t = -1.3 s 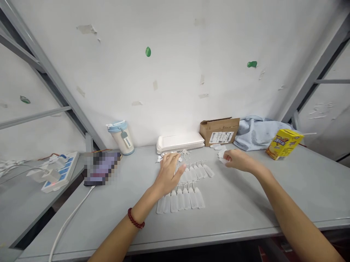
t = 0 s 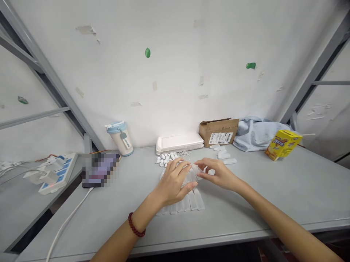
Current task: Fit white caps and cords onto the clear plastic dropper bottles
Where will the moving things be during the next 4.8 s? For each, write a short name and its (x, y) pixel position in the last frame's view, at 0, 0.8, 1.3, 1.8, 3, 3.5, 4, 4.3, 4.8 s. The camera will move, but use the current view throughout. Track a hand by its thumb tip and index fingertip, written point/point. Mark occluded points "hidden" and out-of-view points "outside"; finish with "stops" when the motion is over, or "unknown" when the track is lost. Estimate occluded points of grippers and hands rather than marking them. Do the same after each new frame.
clear plastic dropper bottle: (196, 171) (197, 168) (197, 170) (196, 177) (204, 196) stops
thin white cord with tip cap: (190, 165) (192, 157) (191, 154) (195, 155) hidden hidden hidden (197, 183) (197, 183)
left hand: (195, 183)/(195, 167) (199, 188)/(197, 168) (198, 186)/(196, 165) (198, 184)/(198, 169) (213, 214)/(208, 196) (212, 210)/(206, 193) (205, 196)/(201, 187) (183, 173)/(186, 173) (182, 154)/(185, 151)
right hand: (198, 173)/(193, 166) (199, 169)/(195, 163) (202, 170)/(192, 165) (200, 175)/(189, 169) (207, 198)/(217, 203) (208, 198)/(215, 203) (217, 170)/(212, 171) (232, 163)/(223, 160) (229, 164)/(220, 162)

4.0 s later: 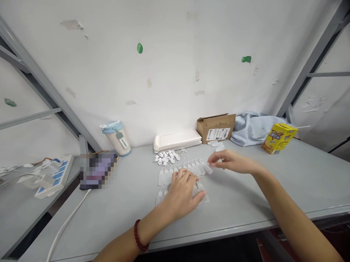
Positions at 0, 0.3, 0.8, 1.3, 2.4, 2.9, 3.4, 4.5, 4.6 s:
clear plastic dropper bottle: (228, 157) (228, 157) (221, 156) (221, 150) (196, 166) (200, 163) (194, 171) stops
thin white cord with tip cap: hidden hidden (181, 148) (183, 146) (189, 162) (191, 152) (187, 166) stops
left hand: (204, 192)/(200, 183) (181, 170)/(184, 170) (180, 152)/(183, 148) (183, 149)/(186, 146) (191, 179)/(196, 164) (193, 181)/(202, 167) (191, 171)/(192, 171) (189, 172)/(189, 165) (186, 171)/(185, 158)
right hand: (215, 166)/(210, 167) (230, 158)/(222, 156) (227, 160)/(218, 158) (221, 155)/(213, 150) (197, 167)/(191, 158) (200, 159)/(195, 156) (196, 173)/(192, 168) (193, 176)/(191, 171) (193, 173)/(193, 169)

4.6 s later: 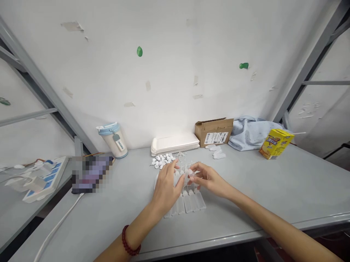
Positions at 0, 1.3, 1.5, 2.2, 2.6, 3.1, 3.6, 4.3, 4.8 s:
clear plastic dropper bottle: (189, 175) (205, 197) stops
clear plastic dropper bottle: (219, 156) (219, 156) (219, 156) (219, 156) (219, 156) (219, 156) (217, 156) (213, 158) (210, 157)
thin white cord with tip cap: (183, 169) (202, 184) hidden hidden hidden (198, 183) stops
left hand: (183, 176)/(182, 163) (208, 206)/(209, 194) (207, 205)/(207, 195) (209, 208)/(208, 194) (197, 184)/(196, 177) (177, 155)/(179, 157) (177, 155)/(179, 157) (177, 152)/(179, 152) (179, 150)/(179, 147)
right hand: (190, 178)/(190, 174) (211, 198)/(217, 200) (209, 197)/(213, 197) (208, 197)/(210, 196) (210, 186)/(213, 186) (225, 156)/(218, 153) (221, 159)/(216, 156) (215, 161)/(212, 159) (212, 160)/(209, 157)

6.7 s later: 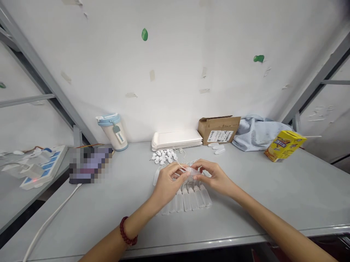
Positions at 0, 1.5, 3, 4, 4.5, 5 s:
clear plastic dropper bottle: (191, 172) (190, 172) (216, 190) (213, 196) stops
thin white cord with tip cap: (183, 167) (189, 159) (210, 176) (206, 179) stops
left hand: (189, 172)/(190, 169) (188, 172)/(186, 161) (218, 199)/(216, 184) (218, 208)/(213, 193) (177, 151)/(180, 153) (180, 151)/(181, 154)
right hand: (193, 176)/(190, 172) (194, 173)/(191, 169) (215, 184)/(217, 183) (216, 192)/(222, 196) (225, 150)/(219, 148) (223, 154)/(217, 152)

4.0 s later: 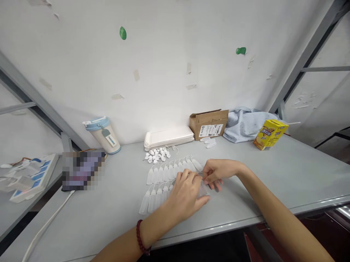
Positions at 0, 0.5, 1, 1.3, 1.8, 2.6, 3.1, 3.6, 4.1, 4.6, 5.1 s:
clear plastic dropper bottle: (211, 145) (211, 145) (209, 146) (207, 150) (183, 166) (183, 168) (186, 164) (191, 166) (209, 195) (214, 188) (210, 186)
thin white cord with tip cap: hidden (173, 147) (174, 147) (175, 145) (177, 159) (180, 161) (182, 160) (183, 147) (207, 181) (205, 178) (204, 175)
left hand: (209, 198)/(204, 185) (169, 149)/(172, 150) (173, 148)/(174, 151) (176, 145)/(176, 146) (174, 160)/(176, 162) (178, 165)/(183, 162) (182, 169)/(187, 161) (194, 175)/(193, 161) (216, 208)/(213, 187) (222, 200)/(217, 185) (217, 195)/(211, 183)
right hand: (206, 184)/(212, 187) (216, 143)/(210, 142) (214, 147)/(209, 145) (210, 152)/(208, 152) (184, 171)/(182, 168) (186, 170)/(183, 165) (188, 167)/(181, 159) (186, 163)/(189, 162) (214, 186)/(220, 193) (218, 185)/(225, 189) (215, 185)/(218, 188)

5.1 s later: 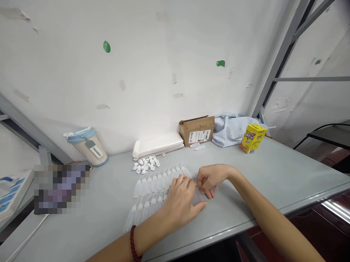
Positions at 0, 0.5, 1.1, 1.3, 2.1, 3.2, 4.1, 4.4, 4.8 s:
clear plastic dropper bottle: (200, 147) (200, 147) (200, 147) (198, 149) (199, 149) (190, 146) (161, 170) (161, 171) (162, 173)
thin white cord with tip cap: (164, 155) (164, 155) (164, 155) (165, 156) (163, 158) (143, 162) (149, 175) stops
left hand: (205, 204)/(199, 192) (185, 184)/(182, 179) (158, 156)/(163, 156) (158, 159)/(165, 160) (158, 158)/(164, 160) (150, 161)/(149, 159) (164, 170)/(161, 169) (165, 172)/(160, 171) (163, 170)/(163, 171)
right hand: (203, 194)/(206, 196) (197, 188)/(204, 188) (201, 154)/(196, 148) (202, 154)/(198, 149) (207, 153)/(200, 147) (193, 149)/(190, 146) (171, 171)/(165, 167) stops

